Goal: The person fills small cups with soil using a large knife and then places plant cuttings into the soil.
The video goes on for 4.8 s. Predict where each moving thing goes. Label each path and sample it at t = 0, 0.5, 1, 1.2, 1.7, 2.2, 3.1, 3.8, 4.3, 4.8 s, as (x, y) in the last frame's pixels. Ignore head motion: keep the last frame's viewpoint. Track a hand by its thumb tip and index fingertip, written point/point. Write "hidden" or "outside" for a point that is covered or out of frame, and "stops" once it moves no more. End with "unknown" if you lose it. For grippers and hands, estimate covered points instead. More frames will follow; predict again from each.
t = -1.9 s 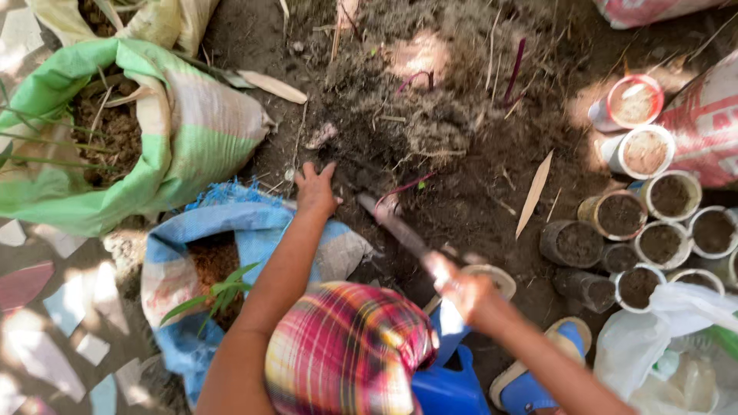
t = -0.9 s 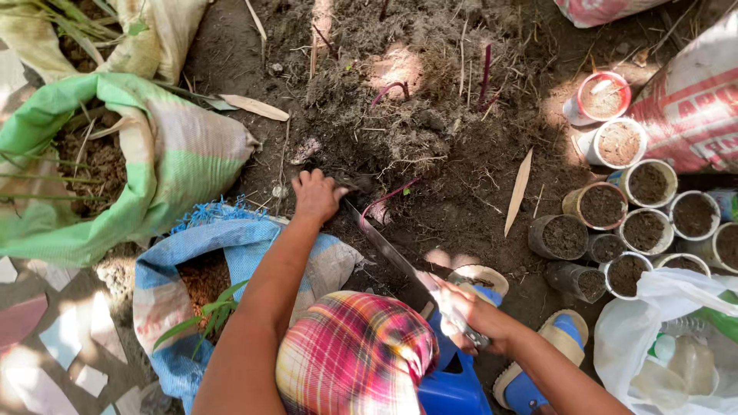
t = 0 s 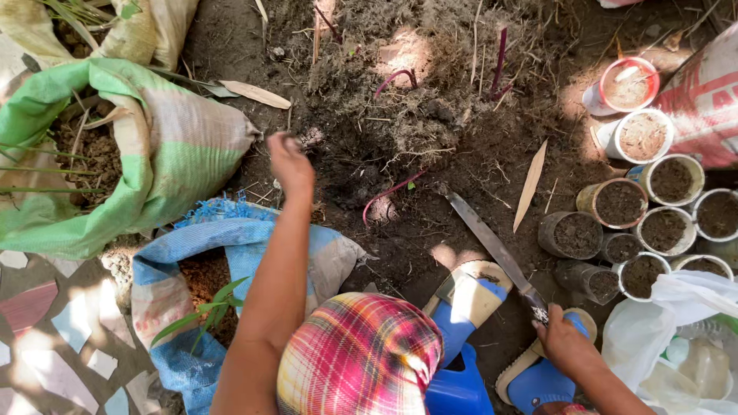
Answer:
large knife with patterned handle: (498, 252) (522, 268) (504, 256) stops
small clear plastic cup: (669, 384) (669, 384) (669, 384) (669, 384) (727, 374) (518, 246) (427, 208) (440, 206) stops
handful of dark soil: hidden hidden hidden hidden hidden hidden hidden (411, 204) (440, 214) (446, 175)
left hand: (290, 139)/(294, 137) (373, 104)/(351, 72) (620, 331)/(650, 337) (658, 360)/(676, 365) (603, 314)/(623, 317) (370, 265)/(372, 254) (391, 213)/(392, 186) (416, 219)/(414, 197) (449, 202)/(451, 192) (436, 167)/(440, 165)
right hand: (537, 325)/(553, 311) (581, 334)/(581, 322) (698, 380)/(689, 368) (665, 386)/(672, 363) outside (537, 250)/(519, 214) (436, 213)/(437, 199) (449, 209)/(454, 192) (433, 239)/(470, 170) (442, 186)/(439, 153)

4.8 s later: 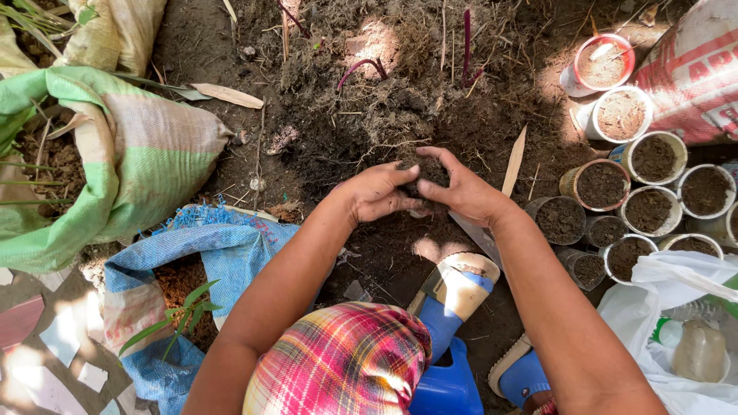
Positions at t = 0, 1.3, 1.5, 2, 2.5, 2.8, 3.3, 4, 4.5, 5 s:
handful of dark soil: (424, 175) (428, 186) (431, 183) (432, 188) (438, 186) (437, 184) (431, 187) (439, 190) stops
left hand: (414, 167)/(421, 164) (427, 181)/(426, 175) (424, 176)/(423, 176) (430, 187)/(426, 174) (430, 179)/(427, 183) (427, 178)/(436, 173) (424, 181)/(428, 174) (435, 190)/(440, 179) (426, 193)/(439, 166) (434, 196)/(435, 177)
right hand: (418, 188)/(417, 152) (430, 187)/(438, 180) (426, 187)/(437, 184) (424, 202)/(432, 166) (431, 189)/(447, 184) (443, 200)/(435, 182) (442, 190)/(446, 179) (442, 205)/(445, 185) (457, 201)/(456, 183) (438, 199)/(443, 187)

